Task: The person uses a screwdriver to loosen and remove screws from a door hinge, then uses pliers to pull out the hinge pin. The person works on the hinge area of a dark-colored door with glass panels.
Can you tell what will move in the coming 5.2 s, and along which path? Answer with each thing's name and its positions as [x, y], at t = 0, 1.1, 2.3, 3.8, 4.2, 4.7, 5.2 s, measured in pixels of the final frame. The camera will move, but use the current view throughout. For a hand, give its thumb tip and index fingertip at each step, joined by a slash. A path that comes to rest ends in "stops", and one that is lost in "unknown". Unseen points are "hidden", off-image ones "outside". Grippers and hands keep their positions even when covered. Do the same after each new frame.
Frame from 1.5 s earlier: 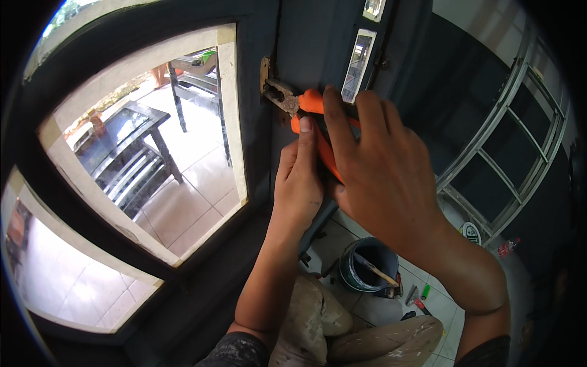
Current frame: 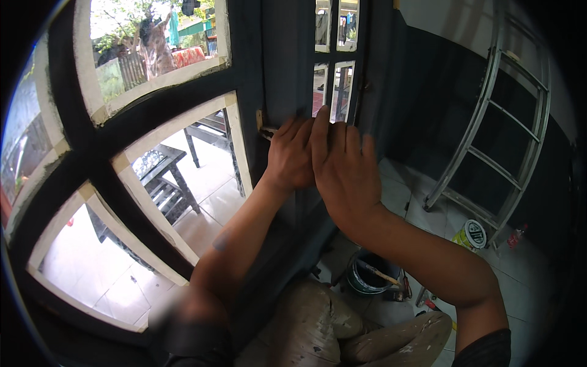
orange-handled pliers: [292, 142] hidden [301, 180] [291, 140] [296, 144] [314, 165] [318, 154]
left hand: [329, 152]/[329, 119] [362, 190]/[364, 164] [311, 199]/[312, 189] [297, 152]/[310, 148] [302, 167]/[303, 163] [310, 152]/[316, 126] [322, 144]/[322, 124]
right hand: [331, 158]/[331, 118] [341, 188]/[331, 144] [318, 202]/[318, 181] [334, 172]/[315, 112] [323, 176]/[315, 133] [318, 187]/[321, 138] [398, 200]/[341, 139]

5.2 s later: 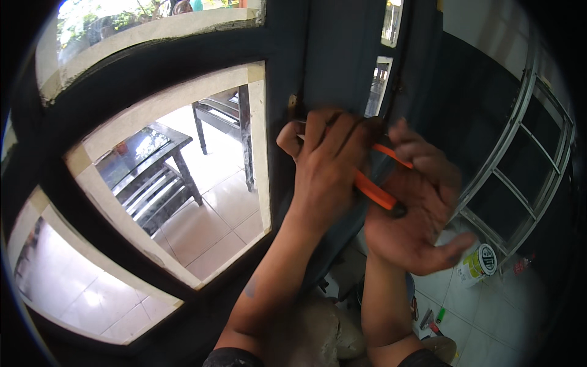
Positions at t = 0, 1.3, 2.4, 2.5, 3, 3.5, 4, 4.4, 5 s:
orange-handled pliers: [365, 167] [373, 177] [378, 180] [373, 185] [350, 161] [344, 169] [340, 156] [349, 154] [456, 358]
left hand: [370, 155]/[376, 128] [387, 135]/[380, 133] [380, 148]/[373, 140] [379, 148]/[373, 141] [368, 152]/[342, 110] [374, 220]/[384, 142] [372, 300]/[458, 225] [381, 342]/[459, 324] [425, 364]/[444, 324]
right hand: [470, 252]/[417, 158] [459, 180]/[426, 203] [394, 160]/[381, 147] [373, 178]/[369, 163] [373, 193]/[373, 196] [363, 220]/[372, 219] [348, 218]/[358, 198] [380, 226]/[385, 198] outside/[452, 348]

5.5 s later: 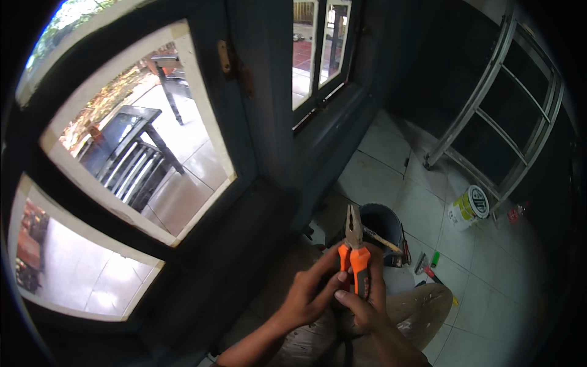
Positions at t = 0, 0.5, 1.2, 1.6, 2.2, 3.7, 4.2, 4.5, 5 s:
orange-handled pliers: [354, 255] [334, 261] [239, 156] [240, 140] [324, 234] [321, 257] [287, 183] [264, 141] [251, 123]
left hand: [344, 278]/[340, 242] [308, 289]/[317, 231] [256, 249]/[202, 174] [199, 243]/[198, 235] [184, 280]/[170, 291] [165, 252]/[165, 225] [173, 253]/[171, 229] [178, 254]/[173, 233] [178, 257]/[175, 241]
right hand: [340, 294]/[357, 246] [328, 298]/[320, 279] [220, 192]/[248, 148] [215, 179]/[241, 136] [307, 257]/[317, 228] [315, 286]/[315, 254] [258, 202]/[263, 181] [235, 133]/[248, 123] [234, 118]/[238, 108]

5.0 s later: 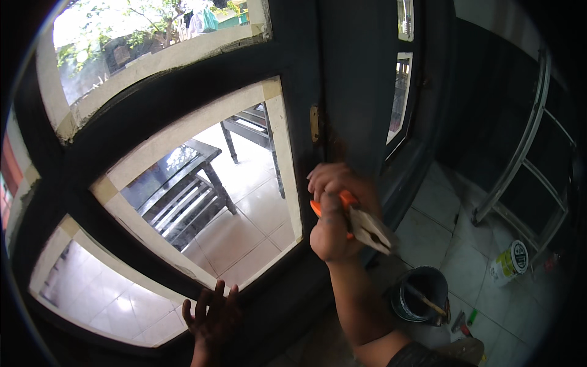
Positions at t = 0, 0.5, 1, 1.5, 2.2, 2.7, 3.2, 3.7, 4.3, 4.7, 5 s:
orange-handled pliers: [347, 209] [342, 196] [338, 200] [360, 212] [334, 277] [334, 288] [320, 256] [289, 254] [279, 274] [317, 247] [307, 180]
dark door with glass panes: [72, 179] [72, 179] [72, 179] [69, 180] [63, 194] [66, 181] [73, 173] [64, 201] [65, 199] [63, 200] [66, 192]
left hand: [228, 304]/[229, 289] [228, 301]/[230, 287] [228, 299]/[230, 287] [226, 297]/[230, 286] [244, 310]/[230, 284] [232, 275]/[229, 254] [248, 273]/[239, 252] [289, 300]/[260, 251] [266, 298]/[266, 263] [283, 296]/[259, 252] [278, 287]/[256, 251]
right hand: [330, 201]/[334, 190] [318, 186]/[322, 188] [317, 185]/[323, 180] [333, 188]/[341, 184] [322, 290]/[319, 267] [328, 304]/[324, 282] [325, 265]/[302, 253] [284, 262]/[272, 252] [274, 297]/[277, 291] [298, 259]/[305, 255] [288, 189]/[301, 183]

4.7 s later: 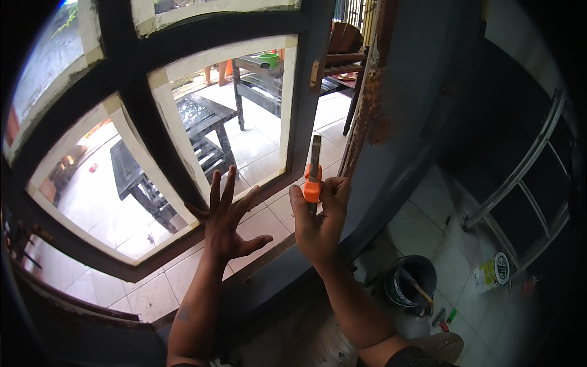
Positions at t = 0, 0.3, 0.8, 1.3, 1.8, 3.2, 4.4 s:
orange-handled pliers: [313, 183] [313, 128] [303, 108] [299, 100] [292, 100] [294, 101] [312, 124]
dark door with glass panes: [127, 68] [130, 65] [134, 64] [140, 60] [137, 65] [140, 61] [133, 65]
left hand: [272, 238]/[258, 189] [269, 228]/[256, 188] [265, 225]/[255, 191] [261, 222]/[249, 190] [257, 222]/[241, 194] [258, 217]/[242, 196] [262, 222]/[247, 194]
right hand: [294, 191]/[300, 190] [295, 132]/[307, 131] [282, 110]/[306, 109] [283, 107]/[307, 96] [275, 108]/[292, 101] [283, 115]/[298, 113] [319, 120]/[299, 131]

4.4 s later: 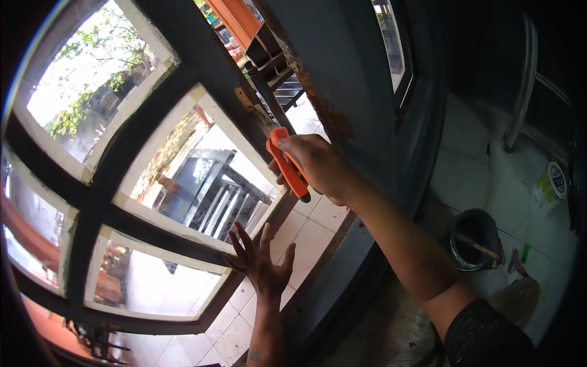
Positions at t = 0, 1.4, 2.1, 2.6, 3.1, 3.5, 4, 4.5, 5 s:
orange-handled pliers: [280, 145] [289, 120] [280, 101] [285, 100] [281, 107] [285, 103] [434, 270] [398, 230] [316, 153]
dark door with glass panes: [99, 204] [136, 170] [139, 163] [143, 155] [142, 158] [144, 156] [123, 168] [121, 172] [116, 175]
left hand: [292, 246]/[267, 227] [278, 241]/[248, 221] [282, 242]/[250, 219] [284, 243]/[252, 218] [289, 250]/[253, 219] [294, 251]/[254, 217] [267, 239]/[218, 224] [271, 232]/[227, 218] [270, 229]/[233, 215]
right hand: [281, 139]/[273, 156] [304, 145]/[312, 126] [298, 94]/[288, 77] [309, 104]/[297, 89] [309, 113]/[301, 92] [321, 140]/[325, 115] [426, 297]/[438, 278] [382, 259]/[376, 232] [323, 176]/[319, 162]

